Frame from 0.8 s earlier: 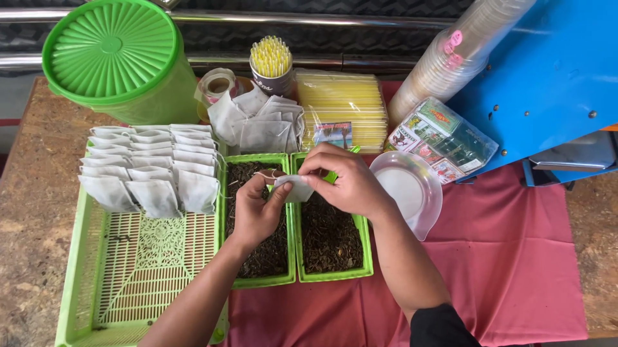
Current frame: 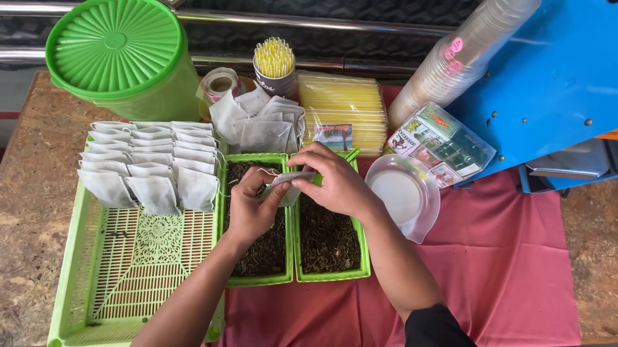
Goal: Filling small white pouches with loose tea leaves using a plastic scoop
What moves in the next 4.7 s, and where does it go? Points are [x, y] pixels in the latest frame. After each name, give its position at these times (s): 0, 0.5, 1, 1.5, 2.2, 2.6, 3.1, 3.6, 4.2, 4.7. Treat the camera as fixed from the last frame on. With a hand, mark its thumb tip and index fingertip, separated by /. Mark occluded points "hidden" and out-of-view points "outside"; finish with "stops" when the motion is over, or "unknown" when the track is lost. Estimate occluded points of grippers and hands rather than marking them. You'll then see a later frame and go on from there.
small white drawstring pouch: [291, 185] [284, 194] [285, 196] [280, 187] [284, 180] [285, 186] [287, 184] [287, 189] [280, 181] [285, 188]
left hand: [285, 185]/[279, 186] [279, 182]/[277, 186] [283, 184]/[276, 191] [284, 183]/[276, 182] [282, 184]/[278, 183] [286, 188]/[283, 180] [278, 185]/[277, 182] stops
right hand: [296, 183]/[288, 168] [282, 177]/[274, 173] [292, 178]/[288, 176] [296, 177]/[291, 175] [288, 179]/[283, 170] [293, 180]/[283, 173] [288, 180]/[277, 175] [287, 186]/[277, 181] [287, 187]/[278, 187] [294, 175]/[284, 173]

